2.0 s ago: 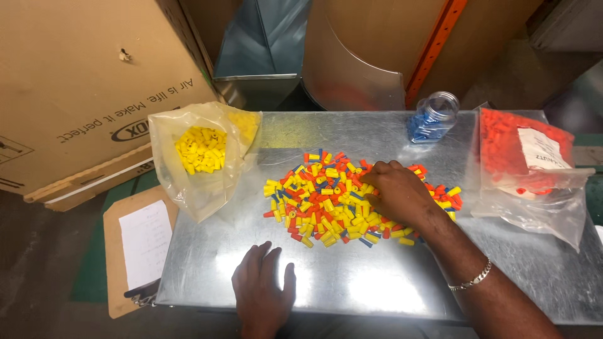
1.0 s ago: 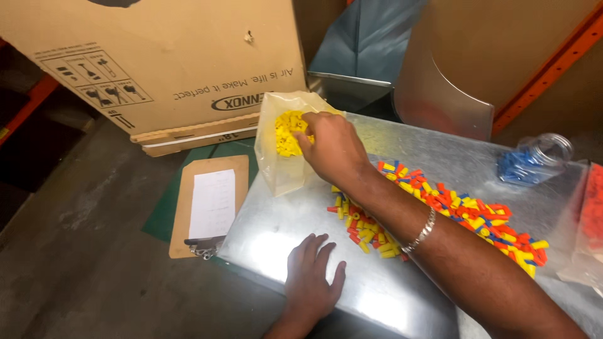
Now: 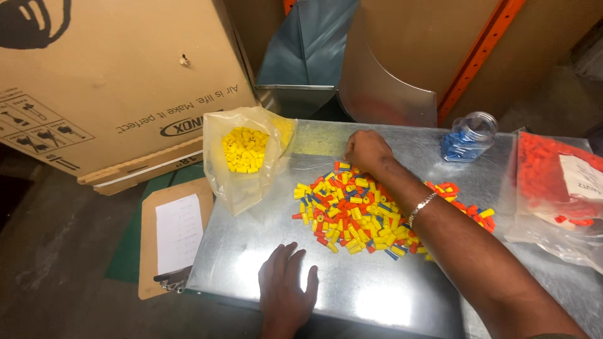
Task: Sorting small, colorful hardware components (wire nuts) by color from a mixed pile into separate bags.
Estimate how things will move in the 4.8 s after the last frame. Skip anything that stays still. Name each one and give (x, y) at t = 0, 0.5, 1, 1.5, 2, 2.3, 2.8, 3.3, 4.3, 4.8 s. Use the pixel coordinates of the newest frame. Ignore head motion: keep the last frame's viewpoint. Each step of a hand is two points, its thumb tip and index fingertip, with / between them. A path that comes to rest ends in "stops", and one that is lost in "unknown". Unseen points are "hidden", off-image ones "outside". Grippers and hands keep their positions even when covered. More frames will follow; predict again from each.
blue wire nut: hidden (374, 142) (494, 118) hidden hidden hidden hidden hidden hidden hidden
red wire nut: hidden hidden hidden hidden (380, 156) (421, 167) (584, 225) hidden hidden hidden
right hand: (343, 154)/(346, 156) (375, 139)/(373, 142) (503, 121)/(495, 119) (378, 164)/(369, 159) (382, 156)/(377, 160) (424, 171)/(420, 170) (588, 233)/(586, 228) (459, 194)/(456, 189) (544, 233)/(536, 234) (586, 228)/(572, 236)

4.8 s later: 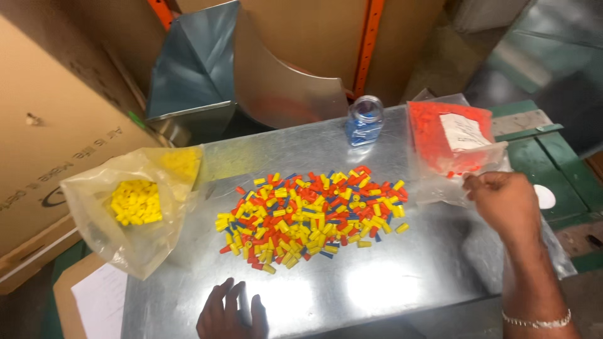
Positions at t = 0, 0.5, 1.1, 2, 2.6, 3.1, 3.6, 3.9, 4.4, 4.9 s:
red wire nut: hidden hidden (366, 169) (129, 231) (334, 227) hidden hidden hidden hidden hidden
red wire nut: hidden hidden (349, 158) (349, 158) (349, 158) (349, 158) (346, 158) (363, 170) hidden hidden
left hand: (251, 292)/(238, 284) (251, 298)/(237, 286) (252, 299)/(239, 288) (245, 305)/(230, 293) (256, 301)/(243, 290) stops
right hand: (468, 178)/(462, 187) (362, 170)/(355, 165) (371, 168)/(367, 172) (127, 231)/(134, 228) (339, 228)/(333, 224) (460, 192)/(451, 195) (355, 161)/(341, 151) (366, 171)/(367, 177) (488, 165)/(481, 166) (407, 179)/(403, 174)

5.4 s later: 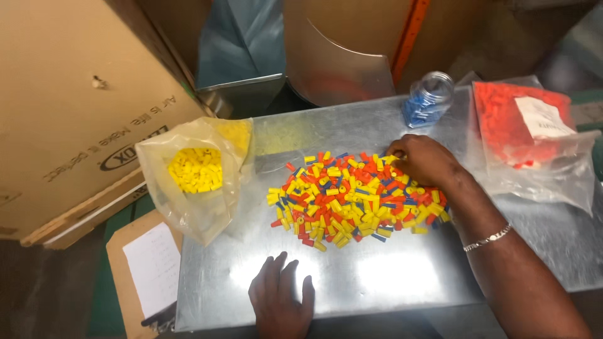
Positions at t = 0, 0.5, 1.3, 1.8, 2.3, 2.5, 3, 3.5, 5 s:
yellow wire nut: (390, 159) (332, 181) hidden hidden hidden hidden hidden hidden hidden
yellow wire nut: hidden (308, 163) (308, 163) (301, 167) (293, 171) (219, 209) hidden hidden hidden
right hand: (396, 159)/(387, 150) (336, 183)/(335, 186) (316, 145)/(313, 142) (303, 163)/(302, 162) (295, 164)/(294, 169) (218, 201)/(223, 204) (291, 151)/(287, 153) (281, 213)/(275, 203) (398, 134)/(391, 131)

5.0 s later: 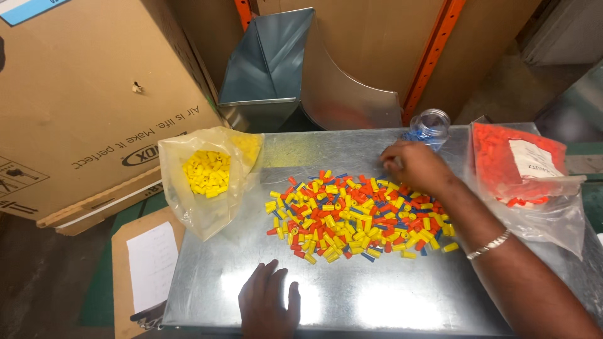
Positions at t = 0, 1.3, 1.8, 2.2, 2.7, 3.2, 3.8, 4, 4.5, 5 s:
red wire nut: hidden hidden (361, 178) (360, 162) (484, 226) hidden hidden hidden hidden hidden
yellow wire nut: hidden hidden hidden hidden hidden hidden (379, 175) (381, 160) (205, 196) hidden
left hand: (293, 284)/(284, 273) (283, 312)/(287, 289) (275, 297)/(288, 287) (274, 296)/(286, 286) (291, 293)/(301, 286) (294, 291)/(300, 286) (288, 293)/(294, 283) (287, 293)/(293, 285) (283, 297)/(290, 288) (288, 293)/(294, 285)
right hand: (390, 159)/(384, 156) (452, 120)/(448, 117) (368, 164)/(363, 165) (360, 161)/(356, 162) (487, 220)/(486, 217) (534, 200)/(531, 195) (382, 180)/(377, 173) (381, 163)/(379, 162) (205, 191)/(208, 179) (337, 160)/(332, 161)

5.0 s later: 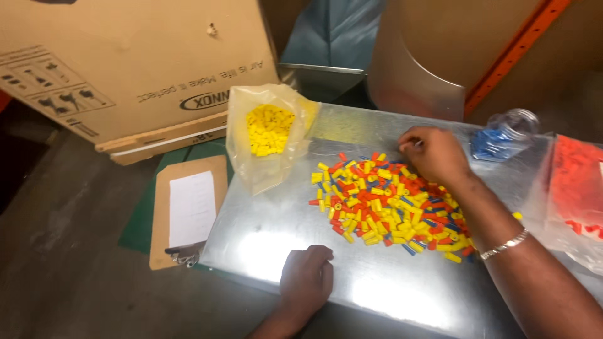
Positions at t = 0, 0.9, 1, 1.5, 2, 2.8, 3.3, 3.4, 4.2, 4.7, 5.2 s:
yellow wire nut: hidden (387, 159) (387, 152) (293, 153) hidden hidden hidden hidden hidden hidden hidden
blue wire nut: hidden hidden hidden hidden hidden (377, 139) (539, 114) (538, 115) hidden hidden hidden
red wire nut: hidden hidden hidden hidden hidden (386, 144) (386, 144) (386, 144) (388, 142) (514, 218) hidden
right hand: (405, 144)/(398, 144) (387, 166)/(388, 161) (388, 158)/(389, 158) (298, 155)/(295, 159) (345, 127)/(340, 130) (380, 135)/(375, 135) (550, 115)/(541, 111) (553, 114)/(547, 109) (393, 142)/(387, 139) (518, 225)/(512, 218) outside

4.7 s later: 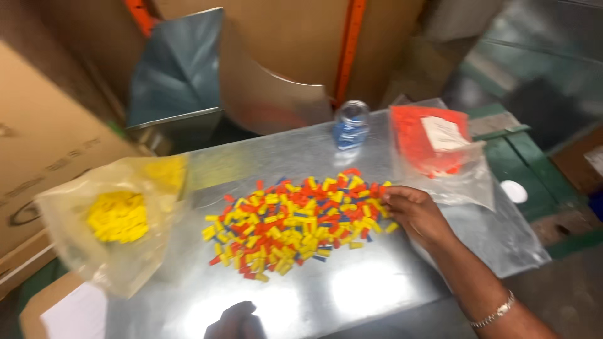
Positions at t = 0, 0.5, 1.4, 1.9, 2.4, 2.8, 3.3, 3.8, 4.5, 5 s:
red wire nut: hidden hidden (351, 173) (434, 189) hidden hidden hidden hidden hidden hidden
yellow wire nut: hidden hidden hidden hidden hidden hidden (316, 177) (121, 235) hidden hidden
left hand: (251, 314)/(249, 300) (252, 312)/(259, 298) (245, 324)/(255, 315) unknown
right hand: (386, 197)/(381, 192) (480, 174)/(478, 163) (357, 170)/(356, 168) (435, 189)/(428, 184) (472, 172)/(474, 162) (355, 170)/(353, 163) (318, 182)/(313, 177) (114, 232)/(121, 214) (338, 157)/(330, 153) (351, 166)/(347, 164)

